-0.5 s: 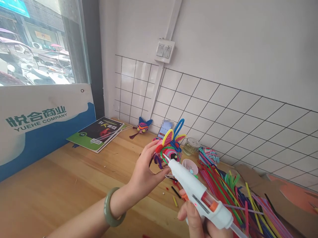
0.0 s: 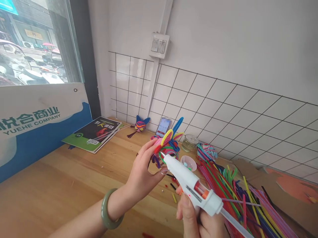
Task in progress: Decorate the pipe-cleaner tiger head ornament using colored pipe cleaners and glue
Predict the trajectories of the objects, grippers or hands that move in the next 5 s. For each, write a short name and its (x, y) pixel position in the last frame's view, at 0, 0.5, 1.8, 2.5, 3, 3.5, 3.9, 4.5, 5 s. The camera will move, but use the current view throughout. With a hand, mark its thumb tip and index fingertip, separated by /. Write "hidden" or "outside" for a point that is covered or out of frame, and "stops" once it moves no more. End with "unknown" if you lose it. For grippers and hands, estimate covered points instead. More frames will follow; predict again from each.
colorful pipe-cleaner tiger head: (166, 148) (166, 149) (167, 151) (167, 150) (162, 145) (157, 141) (158, 144) (165, 151) (173, 166)
white hot glue gun: hidden (192, 183) hidden hidden (219, 183) (172, 219) stops
left hand: (165, 166)/(163, 145) (165, 166)/(161, 147) (166, 167)/(161, 153) (166, 168)/(161, 153) (164, 157)/(150, 143) (158, 151)/(146, 139) (161, 156)/(149, 140) (168, 164)/(157, 145) (179, 184)/(174, 157)

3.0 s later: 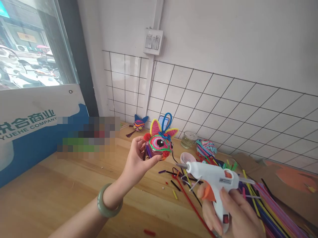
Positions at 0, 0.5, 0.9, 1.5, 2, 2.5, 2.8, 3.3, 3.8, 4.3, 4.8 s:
colorful pipe-cleaner tiger head: (159, 143) (154, 139) (155, 142) (163, 149) (170, 163) (174, 166) stops
white hot glue gun: (213, 178) (172, 214) stops
left hand: (161, 155)/(147, 141) (156, 149)/(143, 137) (158, 154)/(146, 138) (166, 162)/(154, 143) (177, 181)/(171, 154) (178, 184)/(174, 158) stops
right hand: (219, 187)/(205, 195) (172, 212)/(169, 216) (174, 192)/(169, 196) (167, 184)/(166, 190) (173, 161)/(170, 163) (176, 161)/(171, 156) (176, 163)/(168, 159) (176, 161)/(168, 159) stops

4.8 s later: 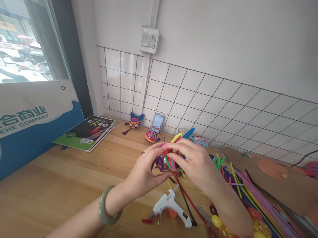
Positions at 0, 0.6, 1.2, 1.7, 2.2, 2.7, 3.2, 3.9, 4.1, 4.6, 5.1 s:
colorful pipe-cleaner tiger head: (170, 157) (168, 152) (161, 141) (171, 153) (180, 161) (177, 162) (176, 163) (175, 163) (174, 162) (176, 161) (185, 155)
left hand: (172, 173)/(168, 151) (168, 167)/(162, 142) (156, 154)/(149, 135) (166, 168)/(158, 141) (172, 178)/(169, 150) (162, 154)/(165, 157) (162, 154)/(164, 158) (159, 153)/(161, 154) (161, 154)/(160, 157) (154, 150)/(160, 147) (122, 129)/(136, 132)
right hand: (170, 152)/(164, 152) (179, 152)/(173, 148) (195, 173)/(185, 175) (180, 172)/(184, 148) (184, 174)/(183, 153) (178, 172)/(183, 150) (176, 174)/(184, 151) (176, 173)/(182, 152) (175, 173)/(181, 152) (177, 173)/(182, 153) (188, 165)/(188, 151)

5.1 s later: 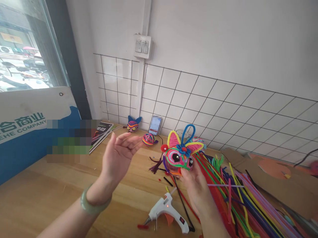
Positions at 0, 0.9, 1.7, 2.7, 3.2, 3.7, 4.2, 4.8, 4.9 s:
colorful pipe-cleaner tiger head: (178, 157) (171, 162) (156, 170) (133, 140) (138, 143) (141, 146) stops
red pipe-cleaner disc with dark tassel: (167, 172) (167, 172) (167, 172) (167, 172) (167, 171) (166, 168) (168, 164) (171, 157) (174, 155)
left hand: (115, 133)/(129, 135) (138, 141)/(140, 130) (151, 178)/(161, 167) (130, 150)/(136, 139) (135, 155)/(143, 142) (137, 159)/(146, 146) (139, 159)/(147, 146) stops
right hand: (181, 166)/(182, 152) (171, 173)/(183, 152) (156, 186)/(171, 156) (174, 191)/(173, 195) (167, 176)/(168, 171) (164, 172)/(165, 167) unknown

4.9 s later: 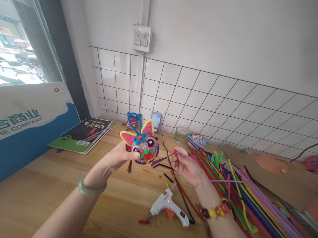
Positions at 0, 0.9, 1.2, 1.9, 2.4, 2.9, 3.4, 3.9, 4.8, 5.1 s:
colorful pipe-cleaner tiger head: (143, 144) (153, 168) (155, 169) (156, 167) (158, 163) (158, 163) (158, 164) (158, 164) (144, 149) (141, 146)
red pipe-cleaner disc with dark tassel: (175, 153) (177, 164) (177, 162) (175, 162) (175, 160) (175, 160) (176, 160) (176, 160) (157, 167) (162, 175)
left hand: (141, 155)/(149, 142) (143, 186)/(155, 169) (146, 186)/(157, 169) (148, 184)/(158, 163) (155, 178)/(161, 158) (154, 178)/(161, 158) (154, 179)/(160, 159) (154, 180)/(161, 160) (138, 159)/(148, 144) (134, 156)/(144, 142)
right hand: (176, 155)/(172, 152) (177, 166)/(176, 157) (176, 164)/(174, 158) (174, 164)/(173, 159) (173, 162)/(173, 156) (173, 162)/(173, 155) (174, 162)/(174, 155) (173, 163)/(173, 154) (156, 159)/(156, 156) (161, 164)/(161, 164)

